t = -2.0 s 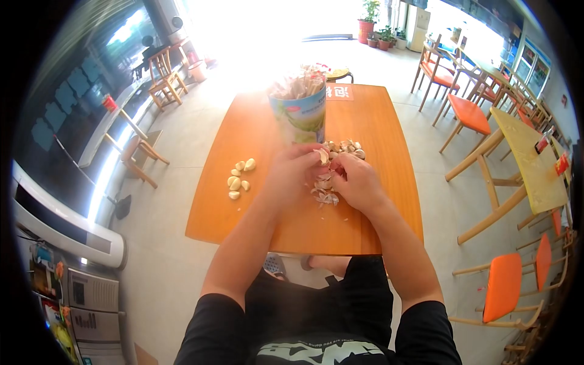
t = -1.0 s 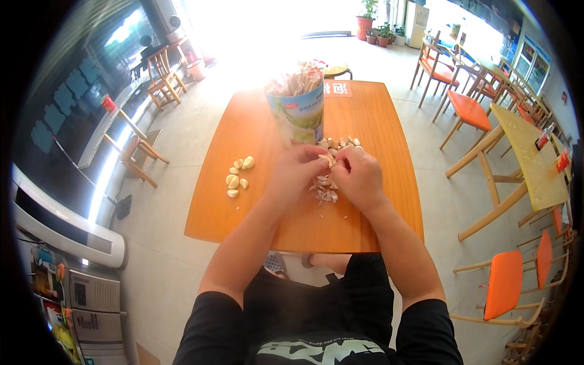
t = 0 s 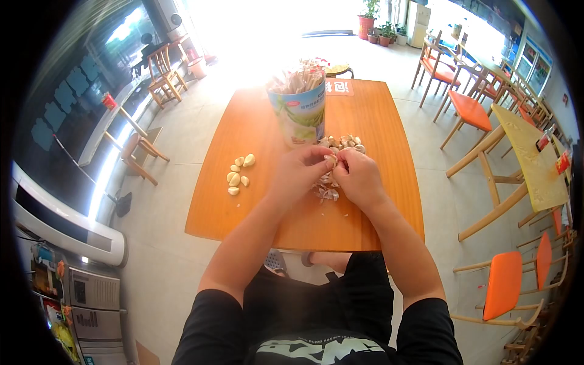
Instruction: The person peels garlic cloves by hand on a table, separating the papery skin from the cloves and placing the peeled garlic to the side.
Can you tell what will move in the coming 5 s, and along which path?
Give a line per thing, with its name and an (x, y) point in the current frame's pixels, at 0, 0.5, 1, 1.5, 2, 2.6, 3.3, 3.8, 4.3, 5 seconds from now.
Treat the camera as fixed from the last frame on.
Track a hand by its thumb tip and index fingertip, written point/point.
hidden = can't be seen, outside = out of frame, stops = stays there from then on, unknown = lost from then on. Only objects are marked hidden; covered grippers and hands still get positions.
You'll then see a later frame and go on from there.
left hand: (330, 163)/(332, 155) (323, 156)/(327, 149) (329, 160)/(330, 154) (329, 160)/(330, 154) (329, 160)/(330, 154) (328, 160)/(328, 154) (318, 148)/(322, 143) (321, 153)/(320, 149) (321, 154)/(320, 151) (327, 166)/(330, 157)

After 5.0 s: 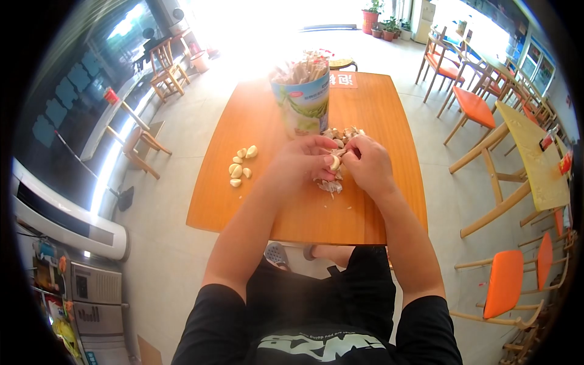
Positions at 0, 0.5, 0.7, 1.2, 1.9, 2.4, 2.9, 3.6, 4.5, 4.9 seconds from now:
pale garlic clove: (335, 162) (326, 148) (327, 147) (329, 147) (327, 151) (331, 150) (330, 157) (328, 147) (333, 152) (333, 151)
left hand: (331, 157)/(334, 149) (322, 144)/(328, 139) (321, 143)/(328, 137) (327, 144)/(331, 138) (325, 147)/(328, 143) (329, 149)/(328, 144) (329, 154)/(331, 148) (324, 145)/(326, 139) (330, 151)/(330, 145) (331, 151)/(330, 146)
right hand: (350, 151)/(351, 151) (341, 155)/(344, 154) (335, 155)/(340, 150) (337, 155)/(339, 151) (353, 152)/(354, 153) (339, 156)/(341, 154) (349, 149)/(350, 150) (339, 152)/(340, 151) stops

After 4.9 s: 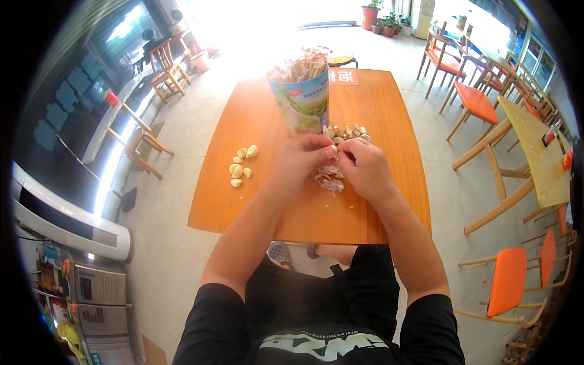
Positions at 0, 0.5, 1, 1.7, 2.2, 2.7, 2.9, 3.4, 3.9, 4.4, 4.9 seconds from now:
left hand: (331, 149)/(331, 144) (330, 148)/(329, 143) (331, 149)/(331, 144) (332, 150)/(331, 145) (332, 148)/(331, 144) (323, 145)/(329, 138) (320, 140)/(326, 136) (265, 129)/(268, 125) (271, 140)/(272, 134) (329, 143)/(329, 132) (325, 143)/(320, 140)

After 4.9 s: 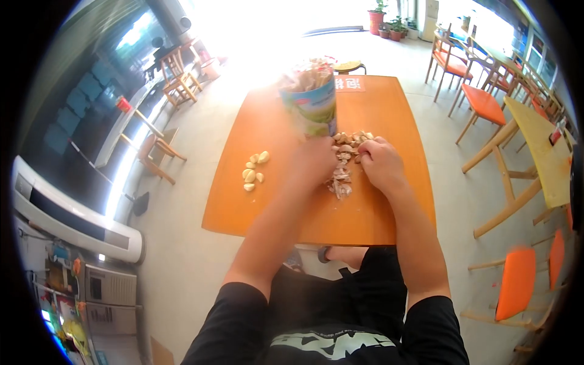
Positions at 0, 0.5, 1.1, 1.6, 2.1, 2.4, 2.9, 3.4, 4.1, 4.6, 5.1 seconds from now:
garlic clove with papery skin: hidden (345, 139) (342, 140) (348, 148) (351, 151) (342, 144) (340, 142) (351, 149) (348, 150) (339, 144) (336, 144)
left hand: (333, 149)/(329, 146) (339, 138)/(342, 138) (339, 137)/(343, 135) (345, 148)/(350, 143) (349, 151)/(352, 147) (333, 138)/(340, 139) (333, 138)/(339, 133) (347, 150)/(350, 144) (345, 149)/(350, 146) (336, 138)/(340, 134) (331, 138)/(336, 135)
right hand: (363, 154)/(361, 152) (354, 148)/(353, 142) (353, 146)/(352, 141) (356, 152)/(347, 149) (357, 155)/(349, 157) (352, 155)/(346, 157) (348, 151)/(348, 146) (355, 153)/(353, 146) (356, 154)/(353, 152) (349, 151)/(348, 150) (346, 153)/(347, 150)

